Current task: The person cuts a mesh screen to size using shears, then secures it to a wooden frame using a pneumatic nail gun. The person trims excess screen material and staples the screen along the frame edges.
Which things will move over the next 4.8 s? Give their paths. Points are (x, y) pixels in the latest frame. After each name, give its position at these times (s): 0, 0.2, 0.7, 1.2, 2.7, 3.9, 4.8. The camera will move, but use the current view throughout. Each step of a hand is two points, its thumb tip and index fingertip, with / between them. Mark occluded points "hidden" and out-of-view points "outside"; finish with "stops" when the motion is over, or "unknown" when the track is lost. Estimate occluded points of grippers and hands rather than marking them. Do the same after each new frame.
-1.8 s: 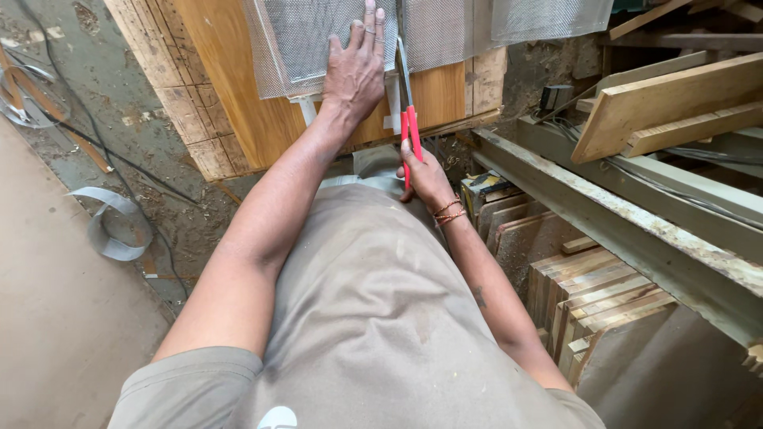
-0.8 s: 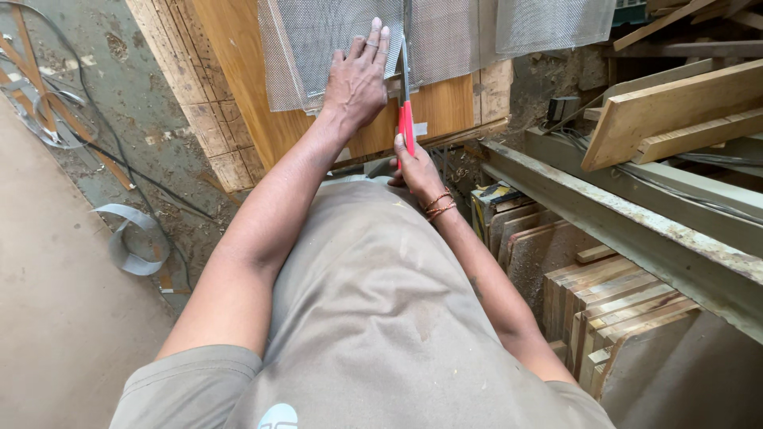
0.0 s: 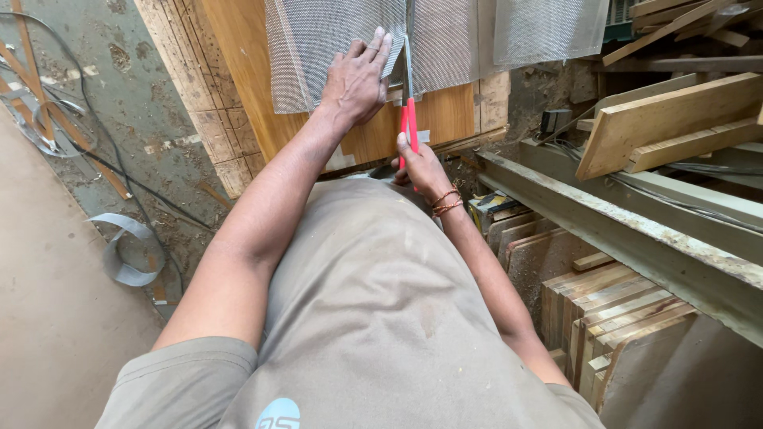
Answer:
red-handled metal shears: (409, 100) (412, 98) (421, 91) (424, 81) (445, 68) (449, 58) (456, 37)
silver wire mesh sheet: (355, 38) (361, 33) (369, 27) (372, 21) (392, 2) (389, 0) outside
left hand: (386, 76)/(389, 23) (392, 76)/(393, 25) (398, 73)/(401, 21) (401, 72)/(403, 19) (408, 66)/(412, 23) (409, 69)/(414, 19) (408, 60)/(411, 15)
right hand: (396, 131)/(393, 150) (400, 128)/(397, 144) (409, 118)/(402, 142) (413, 108)/(406, 131) (440, 100)/(427, 121) (445, 90)/(433, 110) (450, 70)/(438, 96)

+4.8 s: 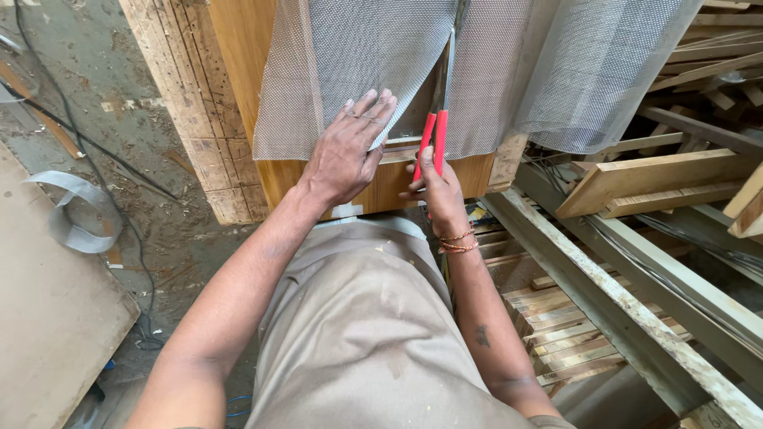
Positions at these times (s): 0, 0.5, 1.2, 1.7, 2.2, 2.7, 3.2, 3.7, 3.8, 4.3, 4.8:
red-handled metal shears: (440, 110) (440, 100) (443, 86) (449, 75) (434, 63) (324, 58) (166, 38) (161, 37) (171, 41) (158, 46) (140, 22)
silver wire mesh sheet: (370, 66) (363, 65) (348, 58) (343, 54) (313, 11) outside outside outside outside outside outside
left hand: (383, 144)/(393, 98) (375, 140)/(385, 96) (363, 131)/(372, 98) (354, 126)/(365, 99) (309, 108)/(321, 79) (114, 91)/(136, 46) (32, 130)/(35, 40) outside (154, 18)/outside outside outside
right hand: (429, 149)/(413, 163) (429, 141)/(413, 154) (435, 123)/(418, 145) (437, 116)/(420, 136) (424, 103)/(411, 123) (306, 101)/(300, 125) (128, 75)/(137, 86) (107, 74)/(121, 85) (112, 80)/(110, 91) (100, 65)/(108, 89) (83, 35)/(81, 66)

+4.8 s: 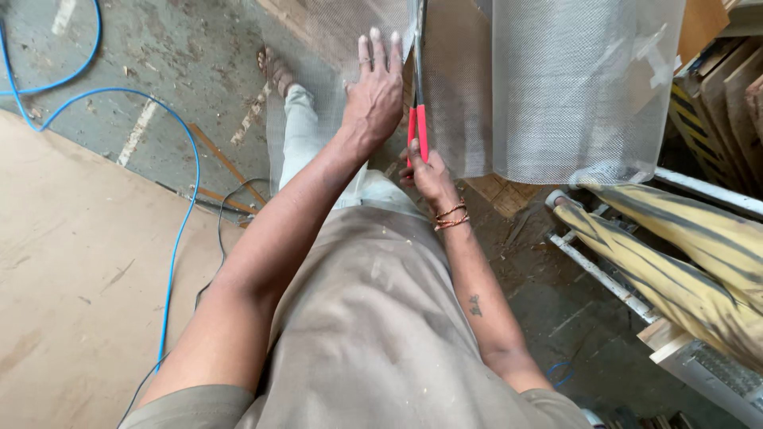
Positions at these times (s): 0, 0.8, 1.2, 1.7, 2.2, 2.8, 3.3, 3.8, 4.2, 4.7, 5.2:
red-handled metal shears: (418, 102) (405, 102) (401, 99) (405, 93) (399, 86) (396, 84) (392, 76) (390, 66) (388, 62) (384, 44) (374, 25)
silver wire mesh sheet: (352, 66) (334, 77) (328, 78) (324, 76) (314, 72) (309, 74) (304, 72) (300, 67) (297, 69) (284, 50) (267, 22)
left hand: (394, 83)/(398, 19) (372, 95)/(376, 39) (369, 98)/(371, 44) (365, 103)/(368, 48) (356, 105)/(359, 53) (353, 126)/(351, 73) (349, 130)/(344, 80) (338, 130)/(339, 81) (333, 136)/(333, 87) (303, 135)/(321, 86) (275, 126)/(296, 77)
right hand: (410, 130)/(401, 153) (399, 131)/(390, 154) (395, 130)/(389, 154) (397, 119)/(388, 145) (393, 115)/(385, 138) (390, 114)/(380, 136) (385, 106)/(377, 130) (384, 89)/(371, 116) (381, 84)/(375, 110) (373, 71)/(369, 97) (362, 52)/(355, 87)

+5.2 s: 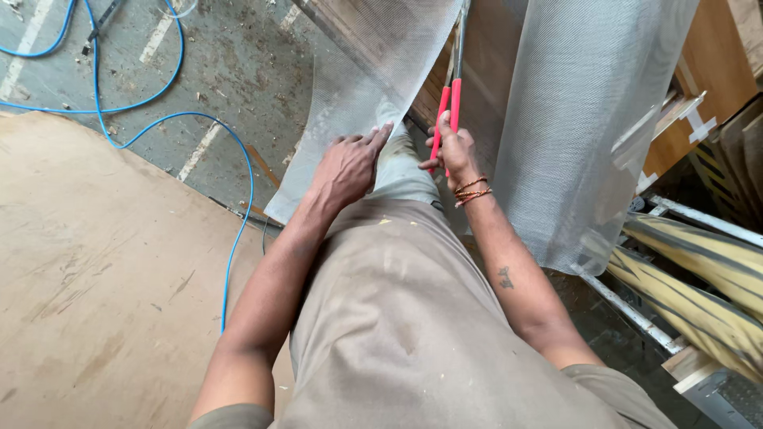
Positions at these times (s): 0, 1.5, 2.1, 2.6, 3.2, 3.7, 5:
red-handled metal shears: (454, 81) (428, 55) (406, 49) (405, 44) (401, 28) (382, 25) outside
silver wire mesh sheet: (370, 77) (339, 70) (323, 66) (328, 43) (321, 28) (308, 34) (297, 6)
left hand: (365, 161)/(386, 121) (328, 171)/(348, 129) (329, 182)/(333, 134) (368, 55)/outside (361, 71)/(361, 13) (351, 79)/(347, 22) (342, 61)/(331, 29)
right hand: (444, 103)/(428, 128) (419, 78)/(409, 107) (399, 74)/(388, 104) (391, 76)/(383, 102) (390, 50)/(390, 88) (370, 46)/(374, 82) (362, 40)/(378, 70)

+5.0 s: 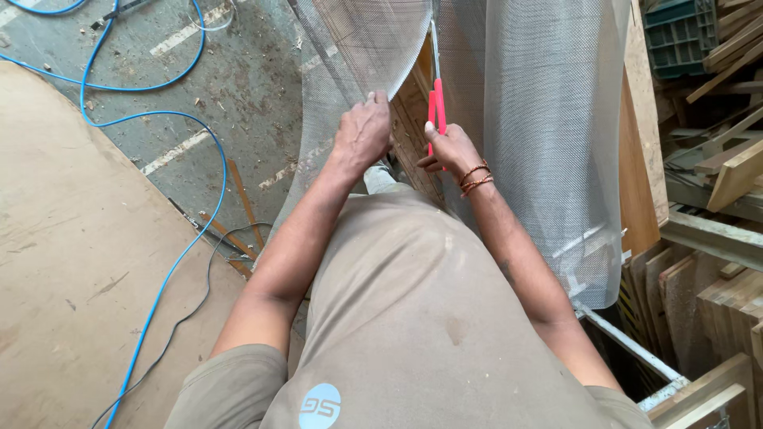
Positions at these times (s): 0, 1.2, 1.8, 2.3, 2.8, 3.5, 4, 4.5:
red-handled metal shears: (436, 81) (425, 76) (422, 70) (419, 65) (415, 63) (420, 46) (422, 42) (416, 39)
silver wire mesh sheet: (361, 66) (359, 58) (354, 64) (350, 58) (347, 57) (352, 33) (356, 20) outside
left hand: (385, 120)/(384, 92) (392, 86)/(395, 47) (393, 93)/(393, 49) (381, 88)/(386, 50) (379, 95)/(384, 56) (380, 107)/(381, 72) (382, 37)/outside (383, 15)/outside
right hand: (416, 111)/(418, 137) (408, 95)/(408, 118) (403, 85)/(405, 110) (406, 84)/(409, 107) (398, 80)/(403, 110) (402, 63)/(400, 96) (402, 89)/(408, 100) (404, 70)/(400, 96)

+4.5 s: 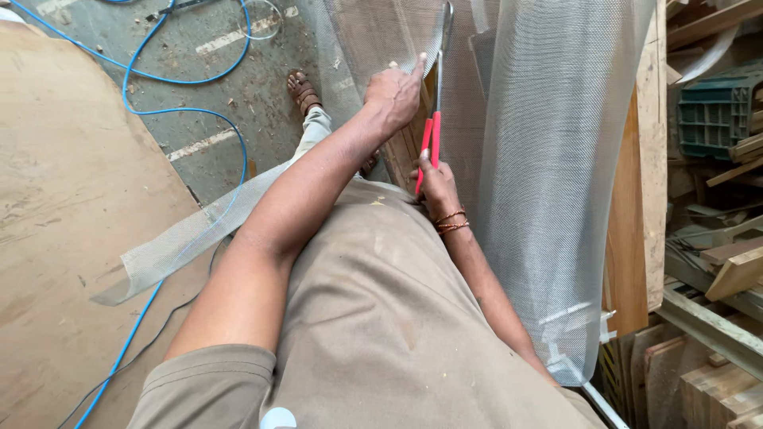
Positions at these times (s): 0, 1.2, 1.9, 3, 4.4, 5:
red-handled metal shears: (435, 110) (434, 117) (434, 110) (430, 96) (431, 85) (436, 69)
silver wire mesh sheet: (379, 62) (376, 82) (376, 78) (374, 61) (379, 55) (378, 45)
left hand: (409, 81)/(426, 39) (395, 117)/(409, 73) (402, 133)/(404, 64) (406, 61)/(415, 18) (410, 45)/outside (408, 40)/outside
right hand: (419, 137)/(411, 155) (424, 150)/(419, 163) (425, 147)/(421, 157) (418, 128)/(411, 145) (418, 117)/(414, 135) (426, 106)/(421, 126)

